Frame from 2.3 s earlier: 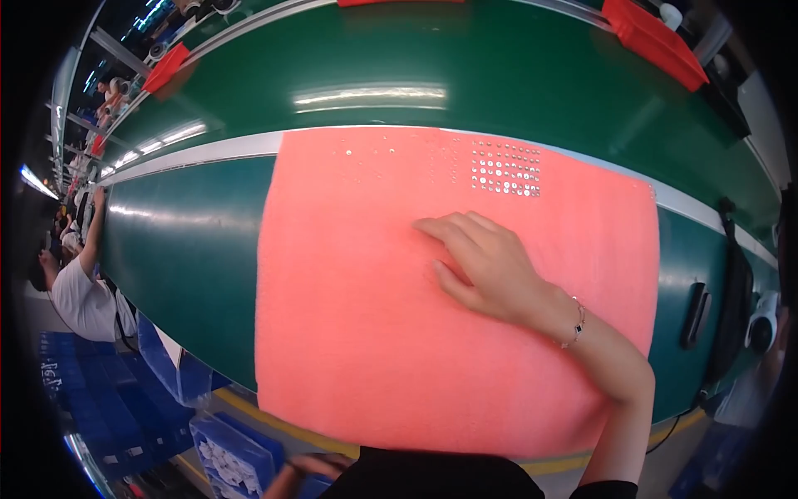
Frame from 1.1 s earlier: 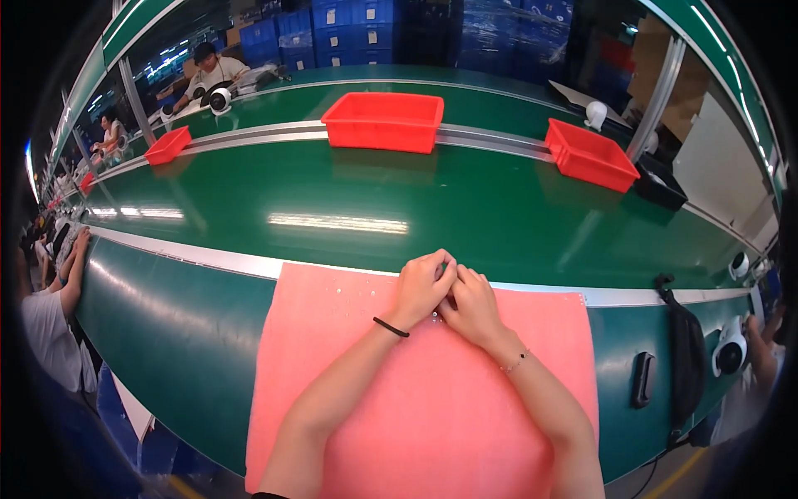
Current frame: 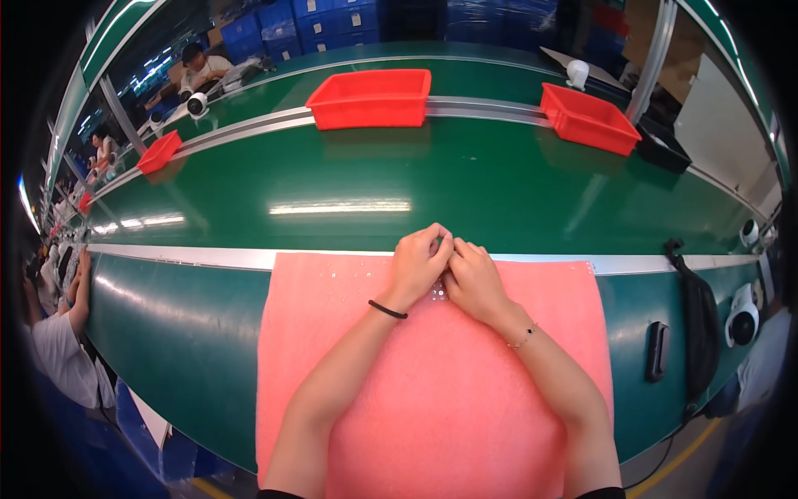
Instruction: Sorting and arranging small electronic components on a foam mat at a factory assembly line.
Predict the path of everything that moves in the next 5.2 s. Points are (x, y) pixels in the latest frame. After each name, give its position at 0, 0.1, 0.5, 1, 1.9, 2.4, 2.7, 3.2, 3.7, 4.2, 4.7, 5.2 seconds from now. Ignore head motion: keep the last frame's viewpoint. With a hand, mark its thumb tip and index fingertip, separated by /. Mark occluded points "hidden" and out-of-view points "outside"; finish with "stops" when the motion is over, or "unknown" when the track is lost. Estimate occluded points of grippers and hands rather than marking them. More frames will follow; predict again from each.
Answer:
pink foam mat: (434, 368) (434, 368) (434, 368) (434, 368) (434, 368) (434, 368) (434, 368) (434, 368) (434, 368) (417, 362) (430, 368) (424, 365)
left hand: (448, 237)/(444, 241) (447, 237)/(442, 243) (447, 232)/(443, 237) (460, 232)/(442, 261) (471, 245)/(454, 264) (477, 243)/(460, 264) (478, 238)/(462, 262) (477, 243)/(466, 258) (477, 238)/(465, 261) (456, 261)/(441, 270) (432, 274)/(435, 269) (442, 291)/(445, 278)
right hand: (445, 273)/(445, 263) (444, 274)/(444, 263) (444, 268)/(450, 249) (451, 260)/(463, 260) (477, 276)/(475, 263) (483, 269)/(488, 261) (487, 266)/(494, 260) (487, 265)/(496, 262) (479, 289)/(483, 261) (468, 293)/(486, 269) (452, 288)/(474, 282) (441, 298)/(452, 276)

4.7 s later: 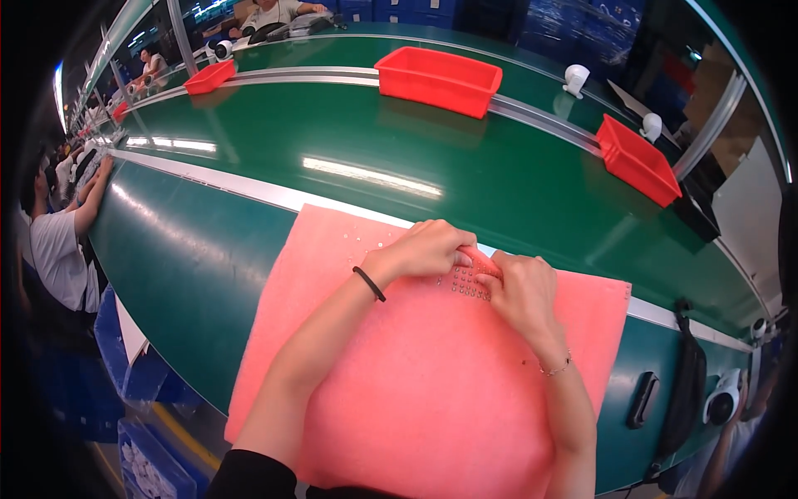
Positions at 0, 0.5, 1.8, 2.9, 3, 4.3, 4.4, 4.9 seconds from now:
left hand: (460, 261)/(464, 257) (469, 278)/(476, 267) (473, 275)/(466, 267) (472, 278)/(463, 270) (472, 277)/(463, 270) (478, 280)/(462, 272) (477, 280)/(463, 270) (470, 277)/(462, 263)
right hand: (477, 279)/(499, 280) (465, 286)/(481, 268) (477, 283)/(485, 279) (474, 288)/(482, 280) (475, 288)/(482, 279) (483, 289)/(492, 288) (491, 286)/(492, 285) (494, 277)/(500, 274)

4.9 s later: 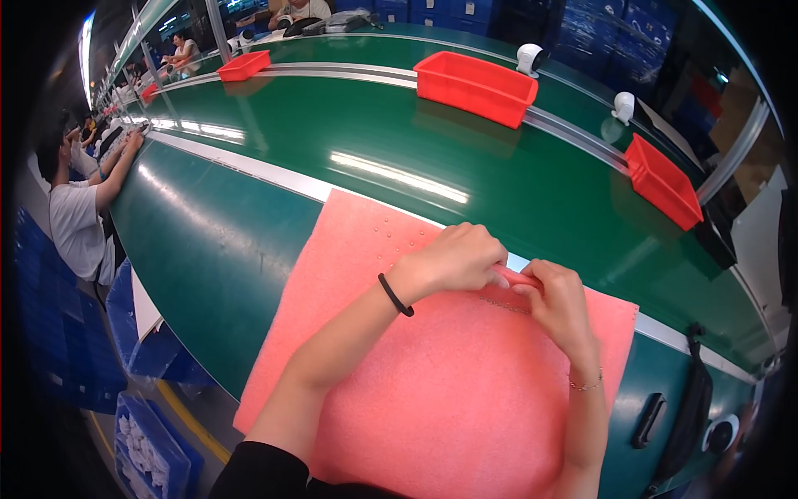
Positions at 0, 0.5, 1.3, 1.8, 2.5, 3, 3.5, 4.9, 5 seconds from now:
left hand: (495, 284)/(489, 270) (493, 279)/(486, 268) (498, 272)/(504, 267) (504, 275)/(511, 268) (506, 286)/(507, 274) (503, 282)/(505, 272) (502, 272)/(511, 266) (514, 281)/(519, 272) (510, 280)/(517, 271)
right hand: (519, 286)/(526, 283) (519, 284)/(528, 282) (533, 286)/(540, 276) (536, 288)/(540, 279) (523, 298)/(539, 294) (523, 295)/(536, 290) (526, 295)/(538, 286) (538, 285)/(544, 277) (534, 288)/(540, 280)

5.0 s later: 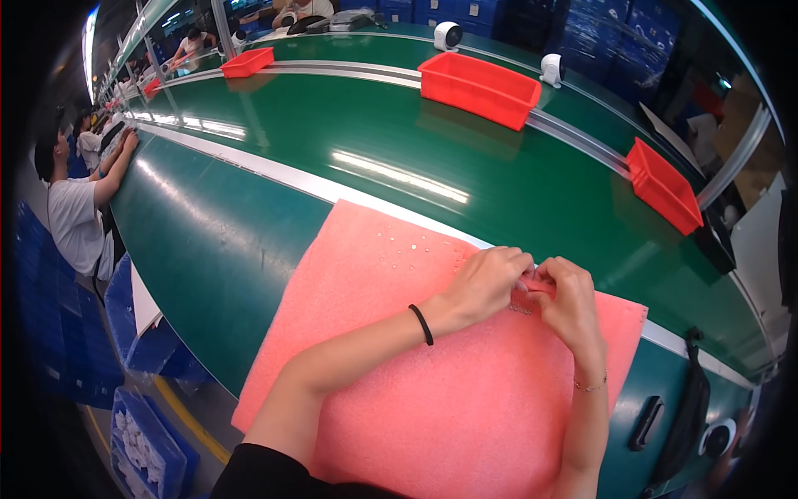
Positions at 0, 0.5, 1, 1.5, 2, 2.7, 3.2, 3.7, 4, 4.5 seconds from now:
left hand: (513, 281)/(520, 273) (495, 273)/(500, 259) (498, 274)/(509, 264) (502, 275)/(509, 267) (495, 273)/(499, 261) (506, 274)/(508, 263) (504, 281)/(506, 267) stops

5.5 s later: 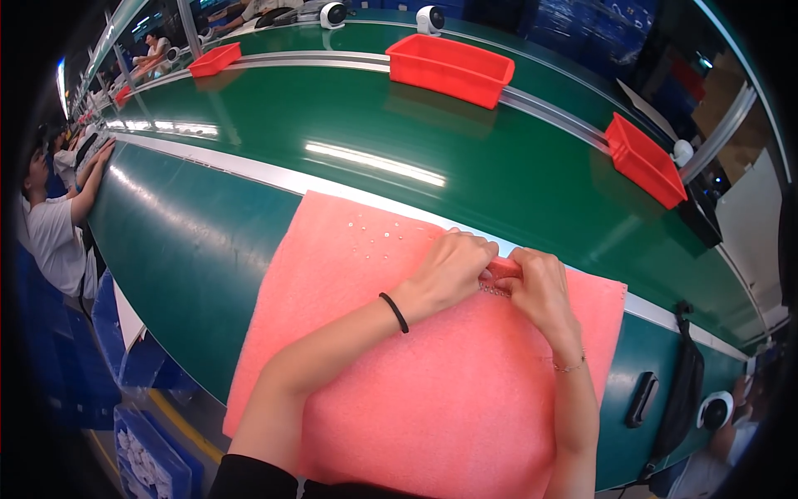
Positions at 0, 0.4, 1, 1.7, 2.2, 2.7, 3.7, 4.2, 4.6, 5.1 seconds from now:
pink foam mat: (426, 347) (425, 347) (424, 347) (423, 348) (409, 348) (408, 349) (425, 350) stops
left hand: (478, 271)/(477, 265) (484, 272)/(483, 263) (484, 274)/(483, 261) (469, 265)/(464, 257) (482, 278)/(478, 256) (486, 280)/(481, 265) (477, 280)/(475, 274) (477, 282)/(475, 273) (472, 278)/(481, 273) (482, 286)/(472, 283)
right hand: (503, 281)/(517, 273) (506, 279)/(515, 273) (502, 279)/(509, 267) (504, 279)/(516, 267) (512, 281)/(527, 270) (501, 291)/(518, 286) (505, 294)/(517, 284) (510, 291)/(518, 285) (510, 297)/(515, 288) (517, 298)/(510, 296)

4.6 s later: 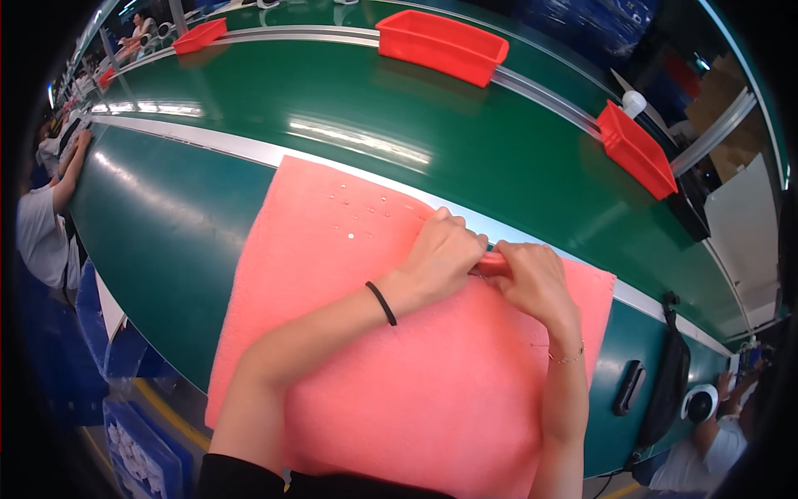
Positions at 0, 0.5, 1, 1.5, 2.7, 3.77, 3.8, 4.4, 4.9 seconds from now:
left hand: (460, 258)/(469, 253) (470, 267)/(460, 264) (465, 271)/(464, 269) (472, 276)/(471, 254) (462, 244)/(478, 223) (479, 269)/(450, 259) (480, 274)/(450, 260) (478, 287)/(446, 265) (477, 281)/(449, 260)
right hand: (499, 279)/(505, 270) (506, 281)/(499, 278) (505, 283)/(496, 278) (491, 279)/(497, 264) (515, 247)/(508, 214) (453, 288)/(487, 275) (453, 289)/(487, 276) (453, 295)/(485, 281) (456, 287)/(488, 278)

